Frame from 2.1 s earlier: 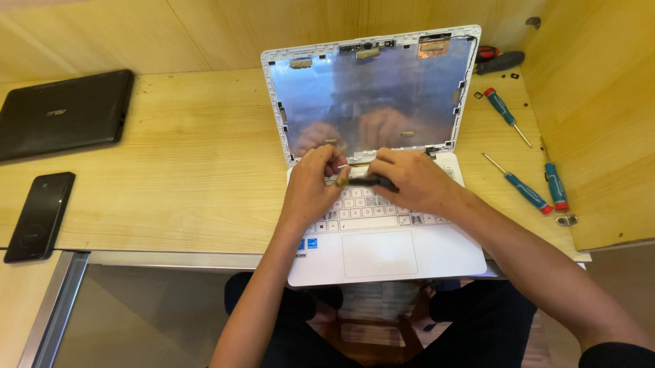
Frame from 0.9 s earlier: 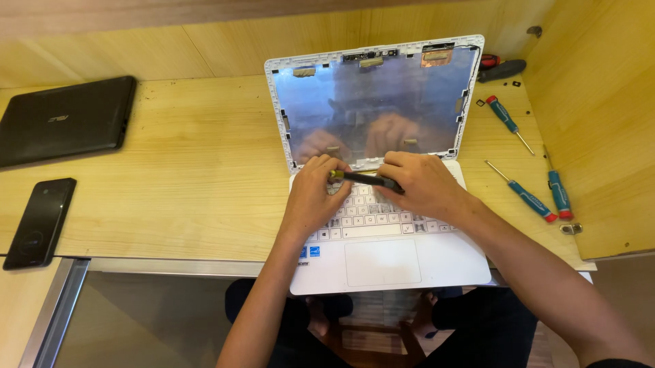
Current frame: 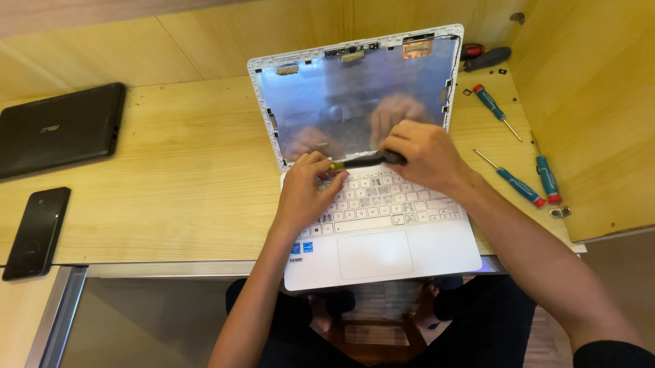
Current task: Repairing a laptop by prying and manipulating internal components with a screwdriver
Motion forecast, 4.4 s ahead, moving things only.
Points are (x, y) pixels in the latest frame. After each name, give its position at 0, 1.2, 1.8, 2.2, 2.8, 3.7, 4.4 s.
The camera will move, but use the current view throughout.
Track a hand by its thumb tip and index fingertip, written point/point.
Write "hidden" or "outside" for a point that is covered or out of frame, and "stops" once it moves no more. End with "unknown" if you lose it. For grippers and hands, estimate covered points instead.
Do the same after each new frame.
black brush with yellow handle tip: (377, 158) (402, 151) (415, 137) (406, 143) (394, 153) (397, 146) (397, 146)
left hand: (345, 176)/(339, 178) (386, 224)/(373, 196) (380, 219)/(374, 193) (370, 214)/(373, 188) (366, 212)/(373, 188) (374, 213)/(373, 193) (391, 201)/(383, 185)
right hand: (384, 159)/(386, 152) (387, 138)/(391, 144) (394, 128)/(395, 120) (389, 136)/(390, 123) (380, 142)/(382, 136) (384, 139)/(387, 135) (385, 140)/(388, 135)

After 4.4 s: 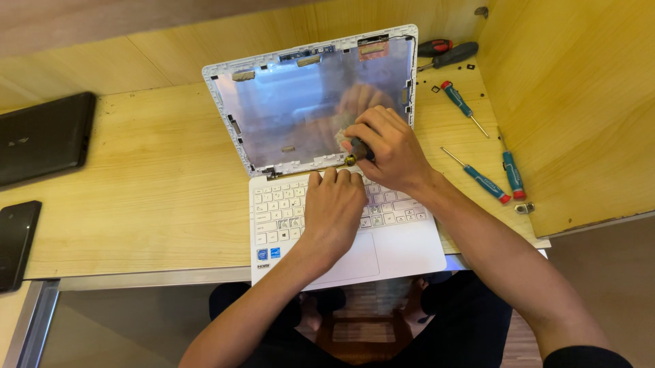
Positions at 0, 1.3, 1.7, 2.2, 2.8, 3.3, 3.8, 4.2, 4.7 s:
black brush with yellow handle tip: (358, 148) (352, 136) (351, 136) (351, 136) (349, 136) (360, 131) (357, 136) (356, 137) (348, 149)
left hand: (362, 202)/(353, 187) (357, 190)/(356, 189) (358, 190)/(357, 189) (360, 198)/(358, 190) (361, 193)/(358, 195) (362, 212)/(360, 211) (365, 214)/(364, 212) (363, 209)/(362, 208) (362, 209)/(362, 207)
right hand: (346, 143)/(349, 137) (336, 134)/(343, 127) (335, 134)/(341, 127) (336, 134)/(343, 128) (332, 134)/(342, 128) (340, 133)/(344, 130) (339, 139)/(342, 133) (341, 139)/(346, 135) (335, 150)/(357, 153)

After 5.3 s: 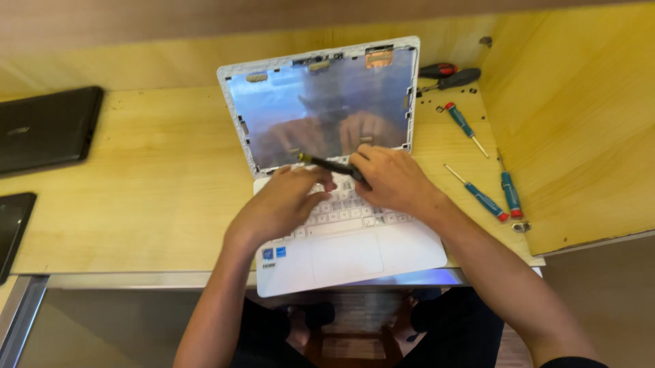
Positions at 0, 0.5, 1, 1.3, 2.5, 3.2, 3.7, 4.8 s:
black brush with yellow handle tip: (343, 169) (338, 178) (338, 204) (338, 180) (339, 149) (330, 173) (334, 186) (335, 153)
left hand: (325, 193)/(330, 190) (290, 98)/(288, 89) (273, 91)/(268, 86) (270, 94)/(264, 94) (228, 111)/(225, 95) (223, 97)/(216, 87) (219, 94)/(217, 94) (219, 92)/(217, 93)
right hand: (358, 184)/(359, 168) (364, 191)/(362, 175) (366, 194)/(350, 177) (364, 173)/(349, 159) (366, 186)/(354, 170) (365, 194)/(353, 179) (367, 202)/(357, 189) (366, 177)/(363, 162)

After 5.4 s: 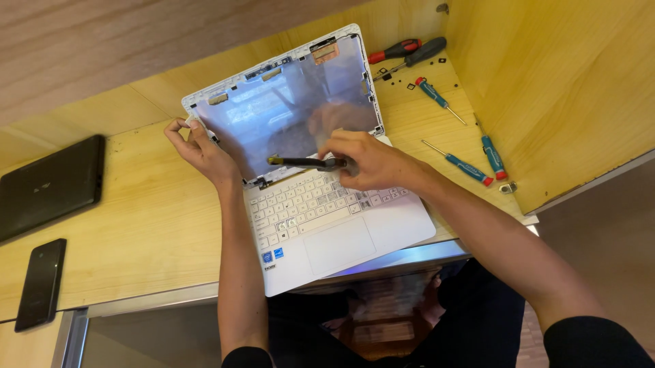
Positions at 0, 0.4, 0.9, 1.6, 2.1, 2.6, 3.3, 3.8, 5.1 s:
black brush with yellow handle tip: (317, 164) (355, 149) (352, 149) (348, 155) (346, 150) (336, 161) (334, 176) (344, 158) (382, 114)
small flat white piece: (190, 122) (191, 122) (192, 121) (189, 120) (193, 121) (192, 122) (193, 120) (192, 122) (224, 117)
left hand: (189, 123)/(187, 125) (188, 123)/(186, 123) (190, 125)/(188, 127) (188, 124)/(186, 125) (192, 126)/(191, 127) (194, 127)/(192, 127) (194, 127)/(191, 127) (195, 127)/(192, 126) (227, 118)/(222, 121)
right hand: (343, 176)/(328, 162) (338, 187)/(335, 173) (337, 168)/(338, 162) (343, 185)/(344, 181) (335, 165)/(354, 166) (337, 180)/(356, 178) (333, 196)/(344, 190) (335, 174)/(358, 171) (364, 124)/(366, 122)

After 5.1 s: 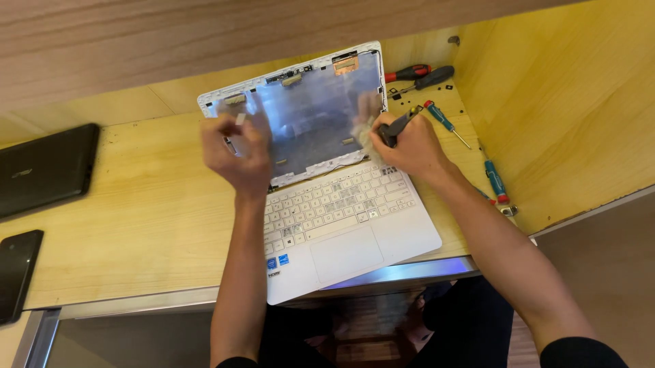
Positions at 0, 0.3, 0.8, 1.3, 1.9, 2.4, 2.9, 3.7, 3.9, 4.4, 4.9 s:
white laptop with opened lid: (330, 171) (324, 174) (322, 172) (322, 173) (323, 173) (318, 177) (321, 177) (313, 183) (313, 183) (319, 177) (318, 178)
black brush with yellow handle tip: (392, 129) (388, 141) (376, 149) (376, 149) (376, 155) (376, 148) (384, 139) (378, 140) (383, 138) (369, 166) (386, 150)
left hand: (244, 120)/(238, 123) (352, 182)/(352, 178) (349, 186)/(345, 185) (350, 192)/(351, 188) (355, 190)/(348, 181) (351, 186)/(348, 182) (370, 223)/(347, 207) (355, 224)/(351, 198) (360, 224)/(356, 197) (345, 208)/(350, 201) (340, 213)/(348, 198)
right hand: (373, 137)/(376, 135) (372, 141)/(374, 141) (362, 146)/(369, 145) (363, 147)/(370, 147) (363, 152)/(369, 151) (357, 147)/(362, 149) (359, 148)/(362, 154) (358, 150)/(358, 152) (359, 150)/(361, 151) (356, 191)/(358, 185) (368, 151)/(376, 153)

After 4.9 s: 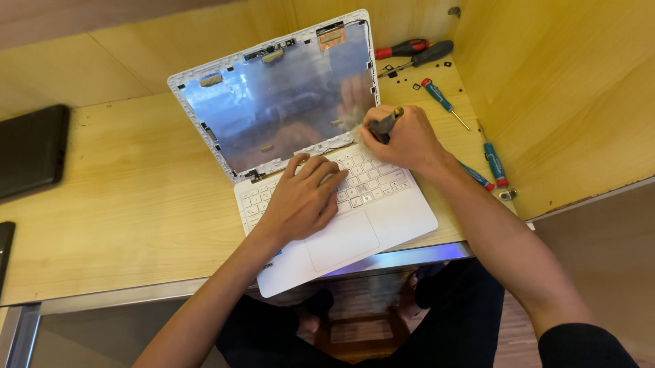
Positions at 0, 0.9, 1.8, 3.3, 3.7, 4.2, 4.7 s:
black brush with yellow handle tip: (382, 127) (363, 135) stops
left hand: (334, 194)/(342, 178) (345, 178)/(343, 167) (345, 171)/(344, 169) (348, 182)/(348, 170) (349, 175)/(346, 171) (347, 172)/(345, 171) (357, 191)/(348, 177)
right hand: (363, 127)/(371, 130) (356, 137)/(360, 133) stops

